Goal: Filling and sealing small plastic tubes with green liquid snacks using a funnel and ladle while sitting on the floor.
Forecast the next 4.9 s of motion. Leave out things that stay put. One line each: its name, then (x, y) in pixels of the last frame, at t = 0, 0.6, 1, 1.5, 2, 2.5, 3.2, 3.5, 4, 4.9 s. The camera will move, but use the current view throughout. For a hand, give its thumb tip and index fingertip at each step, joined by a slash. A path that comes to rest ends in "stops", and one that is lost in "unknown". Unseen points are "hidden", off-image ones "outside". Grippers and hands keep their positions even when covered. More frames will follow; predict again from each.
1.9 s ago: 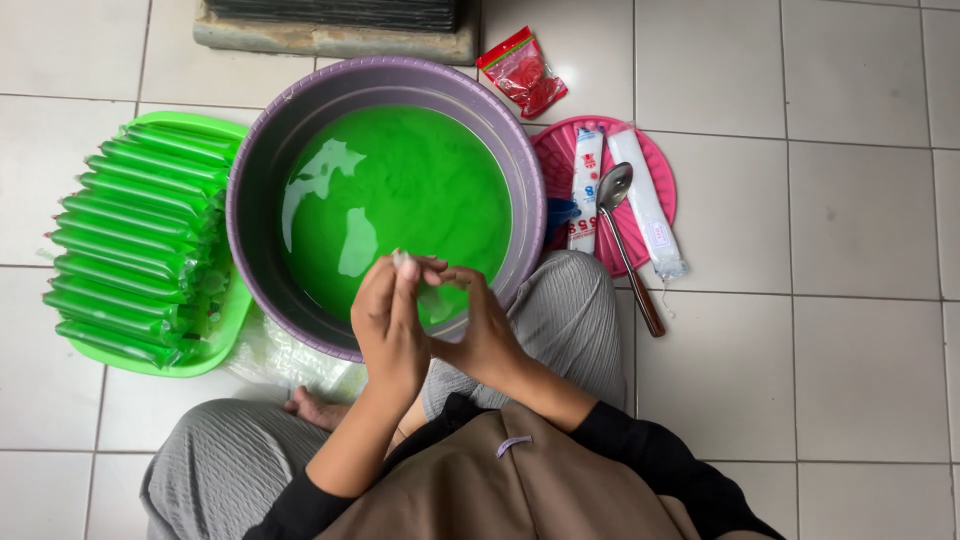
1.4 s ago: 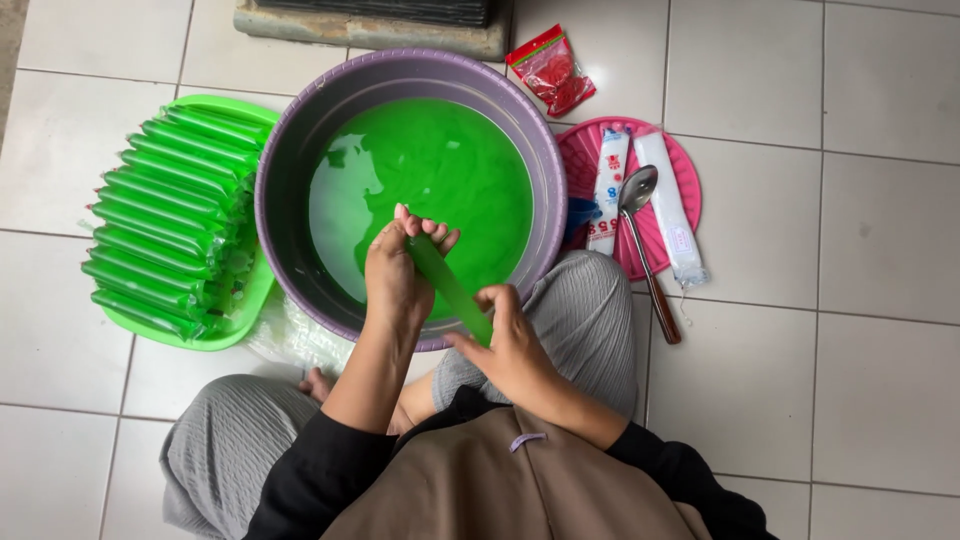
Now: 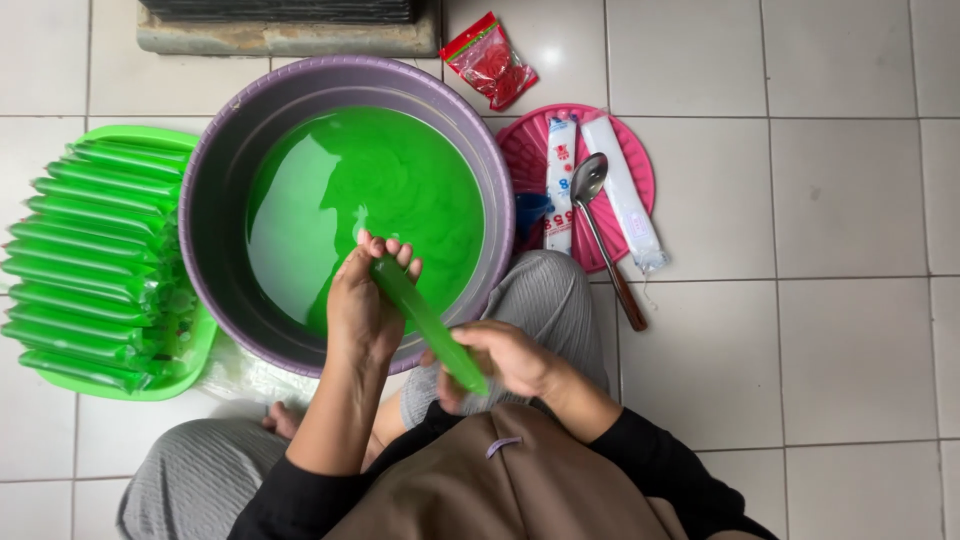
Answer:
plastic tube filled with green liquid: (430, 327) (410, 362) (397, 347) (382, 379) (188, 280) (509, 384) outside outside (570, 538) (427, 224)
small red rubber band: hidden hidden (495, 150) (373, 304) (336, 294) hidden hidden hidden hidden hidden
left hand: (362, 234)/(378, 254) (375, 267)/(405, 287) (371, 261)/(400, 258) (327, 301)/(359, 311) (279, 265)/(299, 277) (319, 326)/(350, 317) (516, 246)/(513, 254) outside (398, 250)/(397, 266) (380, 282)/(405, 304)
right hand: (450, 332)/(426, 363) (537, 158)/(539, 164) (498, 154)/(497, 149) (387, 315)/(384, 307) (379, 293)/(374, 303) (393, 285)/(393, 281) (440, 256)/(424, 275) (547, 227)/(538, 260) (537, 233)/(540, 254) (479, 297)/(481, 309)

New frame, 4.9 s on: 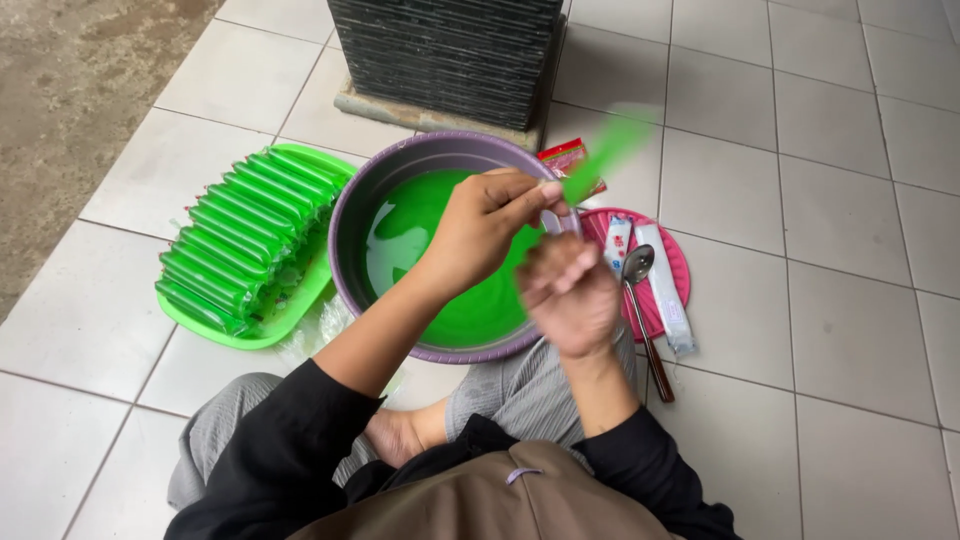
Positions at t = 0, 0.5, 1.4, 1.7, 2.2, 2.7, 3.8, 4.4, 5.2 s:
plastic tube filled with green liquid: (603, 156) (606, 351) (643, 365) (733, 322) (626, 384) (640, 392) (582, 371) (596, 381) (764, 405)
small red rubber band: hidden hidden hidden (697, 334) (629, 349) (614, 358) (602, 353) (611, 367) hidden
left hand: (564, 185)/(564, 212) (587, 210)/(586, 236) (728, 319)/(717, 336) (675, 300)/(682, 318) (614, 333)/(623, 346) (602, 341)/(616, 353) (592, 346)/(587, 345) (615, 356)/(611, 363) (752, 393)/(743, 396)
right hand: (588, 247)/(586, 259) (581, 234)/(574, 238) (725, 330)/(709, 336) (735, 357)/(714, 359) (662, 356)/(650, 335) (628, 368)/(625, 359) (616, 360)/(606, 341) (612, 386)/(616, 393) (779, 429)/(764, 412)

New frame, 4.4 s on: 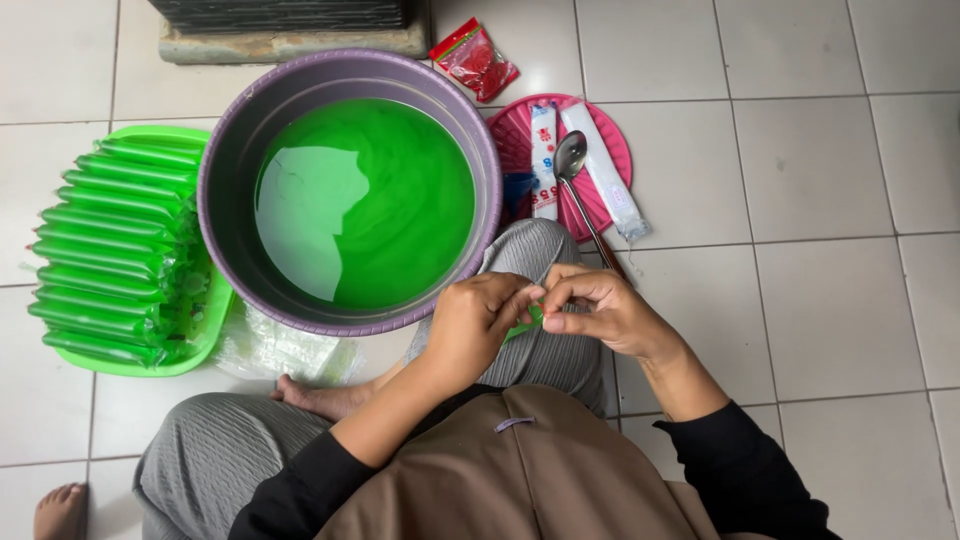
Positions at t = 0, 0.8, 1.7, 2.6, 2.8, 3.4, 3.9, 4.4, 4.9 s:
plastic tube filled with green liquid: (525, 322) (707, 297) hidden hidden hidden hidden hidden (663, 306) (622, 305)
left hand: (539, 291)/(538, 297) (693, 288)/(686, 291) (682, 343)/(667, 354) (669, 339)/(663, 351) (674, 341)/(664, 349) (668, 339)/(658, 343) (646, 342)/(637, 348) (664, 298)/(670, 291) (639, 302)/(641, 295)
right hand: (542, 325)/(550, 329) (723, 322)/(705, 309) (687, 357)/(686, 348) (685, 352)/(687, 351) (685, 352)/(686, 355) (676, 353)/(678, 357) (667, 348)/(668, 350) (669, 296)/(670, 295) (651, 296)/(651, 298)

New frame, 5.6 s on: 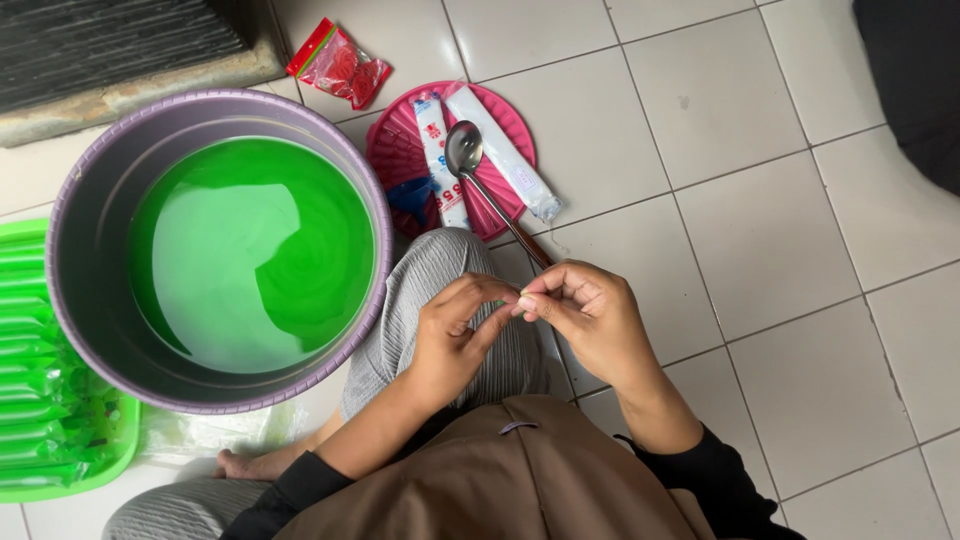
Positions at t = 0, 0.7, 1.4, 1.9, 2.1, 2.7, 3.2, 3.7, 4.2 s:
plastic tube filled with green liquid: (411, 359) (316, 379) (55, 423) outside outside (66, 443) outside outside outside
small red rubber band: hidden hidden (176, 341) (109, 356) (81, 351) (63, 364) outside outside outside
left hand: (519, 305)/(516, 299) (389, 339)/(382, 338) (193, 369)/(152, 350) (118, 384)/(79, 369) (112, 379)/(76, 361) (81, 383)/(78, 360) (70, 383)/(92, 374) (9, 292)/outside (56, 293)/(59, 290)
right hand: (525, 298)/(526, 295) (403, 323)/(405, 322) (185, 335)/(190, 327) (136, 356)/(121, 342) (95, 352)/(73, 338) (131, 395)/(131, 337) (208, 395)/(181, 351) (358, 286)/(343, 248) (353, 281)/(345, 248)

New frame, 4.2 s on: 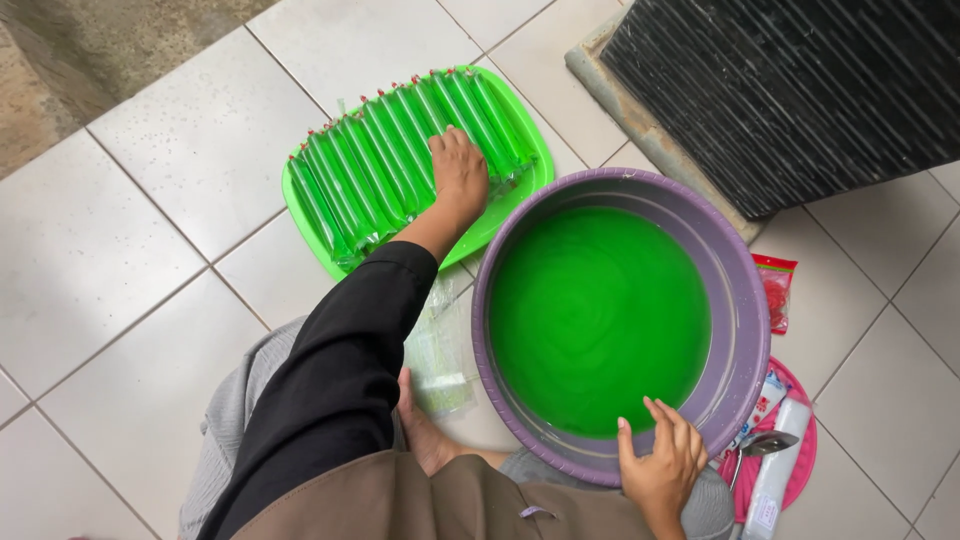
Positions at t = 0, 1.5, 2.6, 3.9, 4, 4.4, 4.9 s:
empty clear plastic tube: hidden (439, 374) (567, 476) (570, 465) stops
blue plastic funnel: (729, 448) (729, 448) (729, 448) (729, 448) (729, 448) (711, 415) (800, 436)
left hand: (469, 157)/(465, 152) (444, 380)/(440, 368) (572, 495)/(571, 478) (569, 456)/(562, 445) (566, 452)/(559, 442) stops
right hand: (623, 425)/(647, 402) (624, 417)/(639, 405) (565, 469)/(572, 466) (699, 464)/(707, 458) (744, 458)/(752, 453) (699, 421)/(722, 404) (778, 462)/(792, 466)

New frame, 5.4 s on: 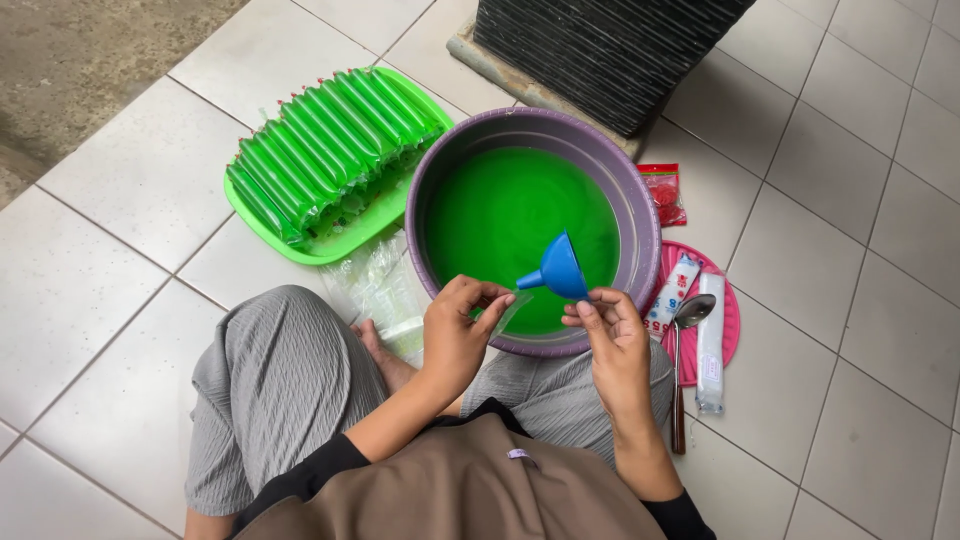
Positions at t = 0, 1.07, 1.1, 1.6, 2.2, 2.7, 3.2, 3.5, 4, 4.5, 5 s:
empty clear plastic tube: (511, 307) (493, 307) (493, 307) (490, 318) (491, 327) (493, 333) (483, 330) (476, 320) (477, 319) (421, 311) (420, 313)
blue plastic funnel: (558, 268) (543, 282) (543, 281) (552, 278) (537, 294) (542, 290) (506, 287) (495, 276) (490, 269) (433, 262) (431, 265)
metal ladle with brown handle: (678, 363) (678, 363) (678, 363) (678, 363) (678, 363) (678, 363) (678, 363) (678, 358) (688, 281) (517, 304) (529, 219)
left hand: (510, 296)/(505, 295) (496, 289)/(493, 290) (496, 288)/(494, 290) (501, 294)/(504, 300) (503, 302)/(505, 310) (516, 324)/(510, 301) (497, 317)/(491, 303) (486, 305)/(481, 293) (486, 298)/(480, 291) (435, 292)/(427, 284) (434, 296)/(426, 292)
right hand: (585, 304)/(588, 295) (560, 322)/(561, 316) (561, 322)/(561, 316) (574, 319)/(575, 315) (561, 331)/(562, 326) (563, 322)/(564, 320) (667, 321)/(684, 306) (669, 417)/(681, 406) (697, 359)/(706, 340) (562, 358)/(554, 337) (565, 251)/(559, 243)

